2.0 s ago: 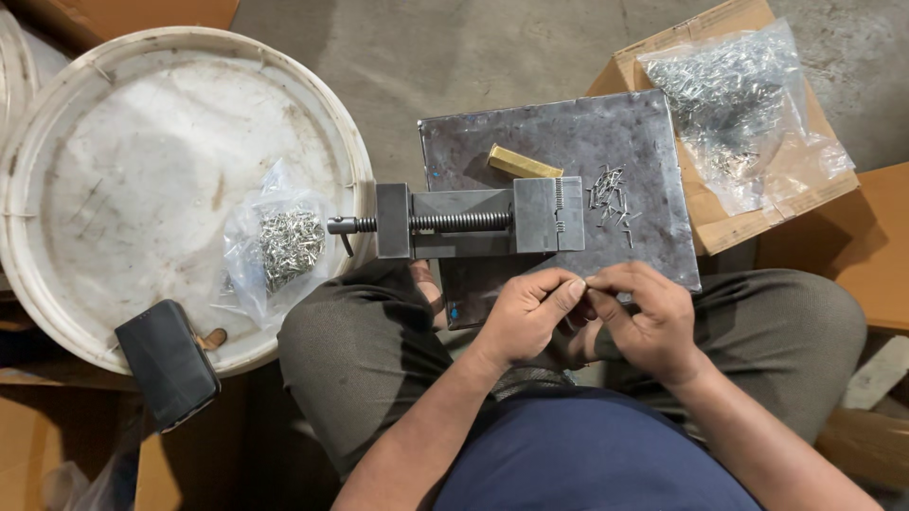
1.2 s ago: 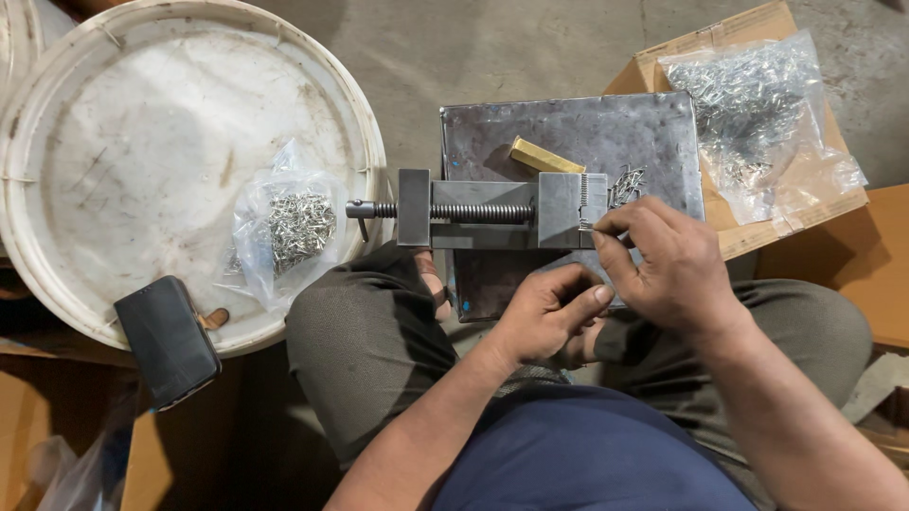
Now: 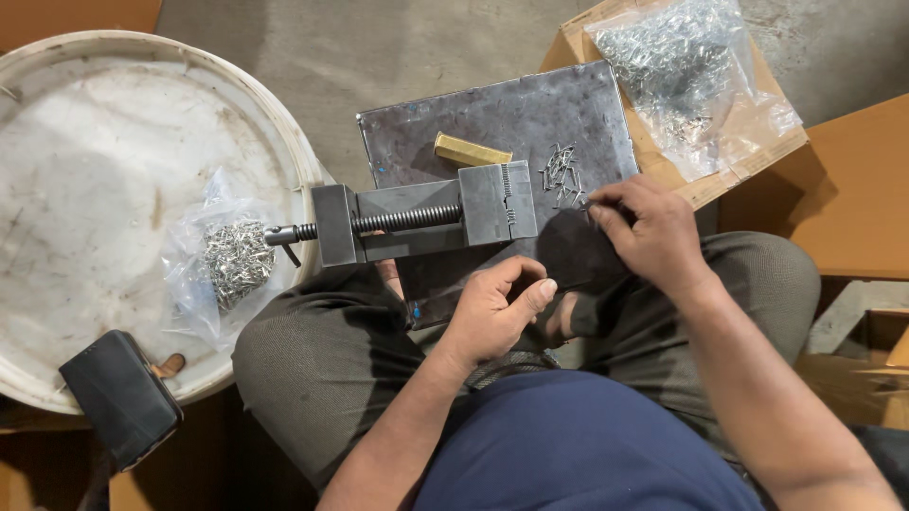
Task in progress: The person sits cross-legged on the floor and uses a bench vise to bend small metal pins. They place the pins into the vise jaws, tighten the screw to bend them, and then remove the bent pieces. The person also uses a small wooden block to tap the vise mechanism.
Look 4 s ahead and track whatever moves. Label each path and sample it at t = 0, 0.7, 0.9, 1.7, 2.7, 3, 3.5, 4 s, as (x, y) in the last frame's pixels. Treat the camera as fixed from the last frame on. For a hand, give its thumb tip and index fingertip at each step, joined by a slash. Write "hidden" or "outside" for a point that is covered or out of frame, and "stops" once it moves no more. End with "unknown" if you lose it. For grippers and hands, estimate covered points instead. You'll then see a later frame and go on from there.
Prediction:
small metal pin: (585, 210) (563, 194) (565, 218) (523, 274) (478, 224) hidden hidden hidden
left hand: (553, 286)/(549, 287) (542, 282)/(539, 284) (540, 284)/(537, 274) (514, 272)/(523, 287) (521, 290)/(527, 282) (525, 290)/(530, 281) (534, 291)/(538, 278) (527, 286)/(528, 281)
right hand: (596, 209)/(598, 196) (578, 194)/(584, 186) (579, 217)/(577, 217) (536, 279)/(539, 267) (493, 227)/(494, 219) (518, 231)/(517, 214) (508, 239)/(498, 215) (567, 218)/(565, 207)

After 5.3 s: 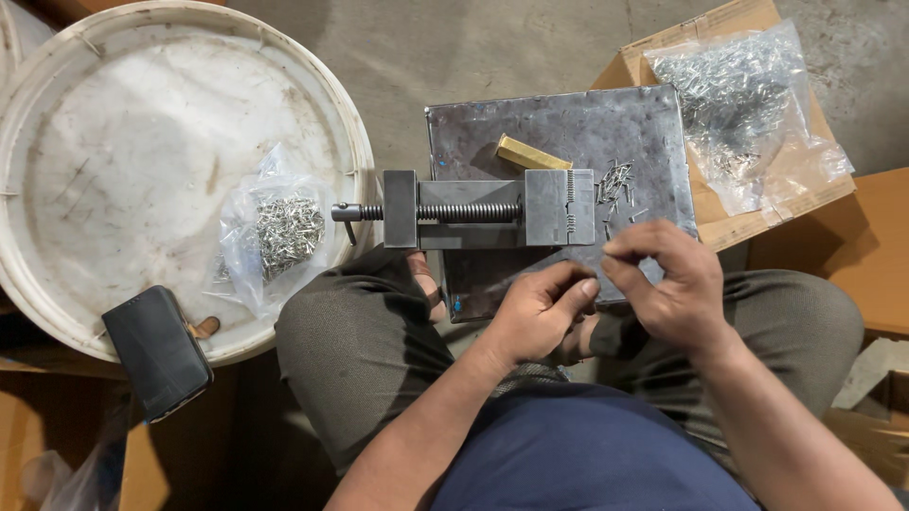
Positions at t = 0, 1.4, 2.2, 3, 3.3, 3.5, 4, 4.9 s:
small metal pin: hidden (610, 228) (616, 230) (609, 288) (602, 274) (594, 238) (576, 231) hidden
right hand: (608, 261)/(615, 250) (643, 235)/(645, 222) (624, 243)/(626, 231) (622, 283)/(613, 288) (610, 279)/(619, 270) (609, 244)/(614, 232) (585, 235)/(591, 223) (659, 220)/(662, 208)

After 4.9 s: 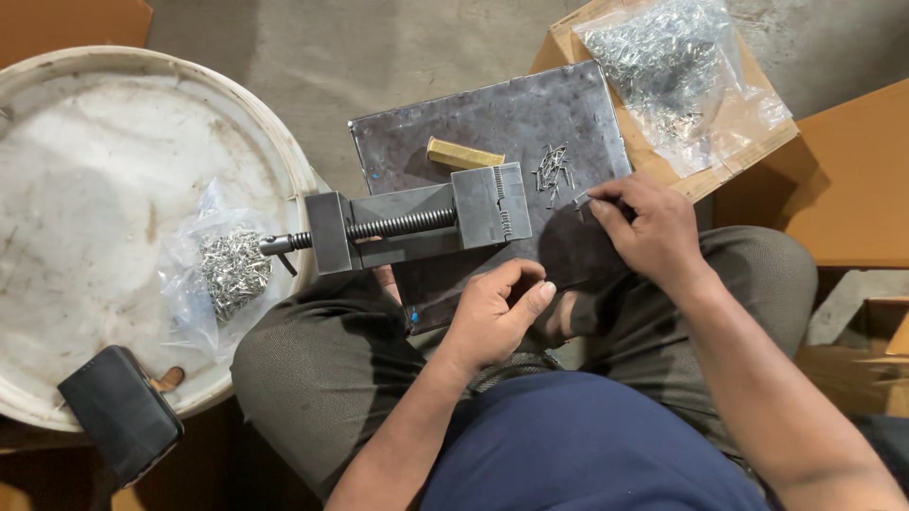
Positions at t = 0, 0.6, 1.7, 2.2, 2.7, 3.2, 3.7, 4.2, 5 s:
small metal pin: hidden hidden (547, 211) (548, 228) (544, 282) (534, 246) (501, 234) hidden hidden
left hand: (550, 288)/(545, 280) (550, 288)/(546, 282) (546, 289)/(542, 280) (546, 289)/(540, 277) (541, 284)/(545, 294) (519, 266)/(533, 272) (534, 275)/(537, 263) (532, 278)/(532, 261) (538, 283)/(537, 269)
right hand: (595, 205)/(596, 192) (557, 221)/(557, 207) (548, 223)/(553, 203) (554, 238)/(560, 223) (553, 290)/(556, 274) (547, 249)/(551, 239) (512, 238)/(513, 226) (581, 190)/(583, 177) (579, 217)/(578, 203)

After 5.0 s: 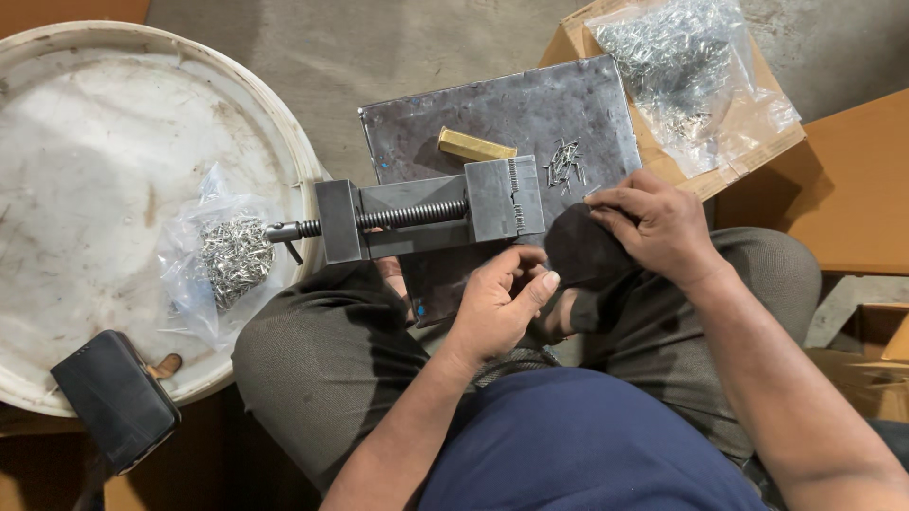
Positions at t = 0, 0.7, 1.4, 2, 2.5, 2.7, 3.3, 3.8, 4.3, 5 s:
small metal pin: (587, 204) (564, 261) (544, 234) (521, 224) (520, 218) (521, 217) hidden hidden hidden hidden
right hand: (595, 214)/(594, 200) (572, 255)/(585, 248) (559, 236)/(565, 224) (534, 227)/(537, 217) (532, 220)/(538, 212) (532, 220)/(535, 212) (617, 143)/(616, 131) (535, 233)/(535, 167) (613, 234)/(615, 201) (575, 223)/(572, 205)

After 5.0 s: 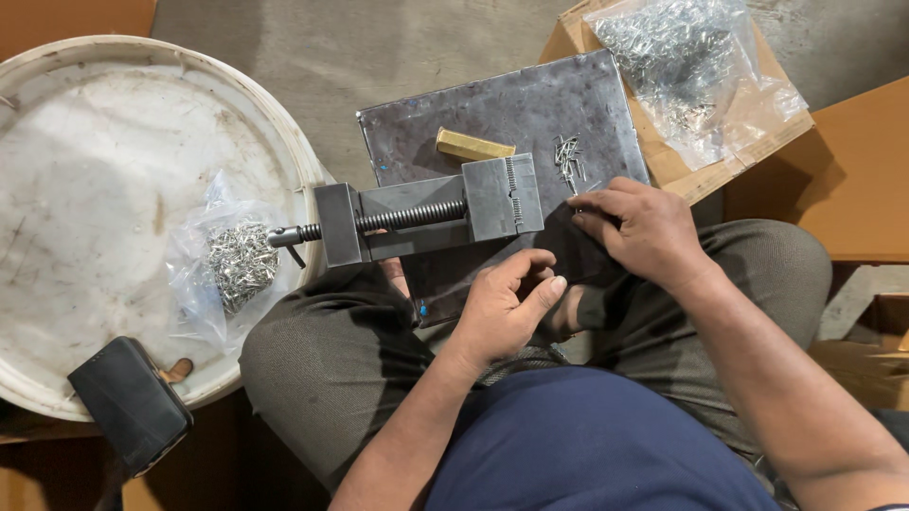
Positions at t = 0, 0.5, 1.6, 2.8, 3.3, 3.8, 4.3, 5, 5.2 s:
small metal pin: (575, 210) (579, 212) (523, 219) hidden hidden hidden hidden hidden hidden
small metal pin: hidden hidden hidden (574, 227) (570, 237) (567, 247) (573, 245) (562, 266) (549, 229)
right hand: (578, 220)/(574, 202) (582, 230)/(590, 215) (535, 222)/(540, 211) (584, 226)/(590, 220) (599, 221)/(599, 213) (576, 252)/(575, 232) (578, 247)/(584, 239) (575, 267)/(574, 259) (562, 233)/(565, 223)

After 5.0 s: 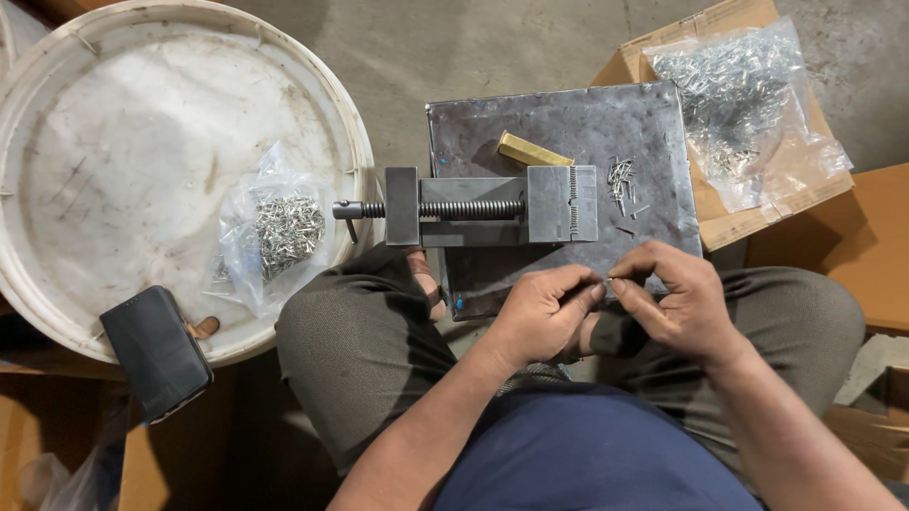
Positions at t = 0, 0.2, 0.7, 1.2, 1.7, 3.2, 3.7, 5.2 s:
small metal pin: (606, 281) (604, 241) (579, 224) hidden hidden hidden hidden hidden
small metal pin: hidden hidden hidden hidden (632, 230) (585, 273) (576, 235) hidden
left hand: (598, 292)/(602, 284) (597, 286)/(595, 266) (602, 292)/(596, 260) (598, 293)/(589, 259) (599, 296)/(594, 273) (568, 268)/(583, 286) (572, 269)/(586, 257) (592, 295)/(593, 272)
right hand: (620, 284)/(620, 276) (617, 248)/(621, 238) (593, 228)/(597, 218) (622, 223)/(624, 209) (641, 237)/(645, 224) (592, 280)/(598, 268) (589, 240)/(593, 230) (621, 214)/(627, 197)

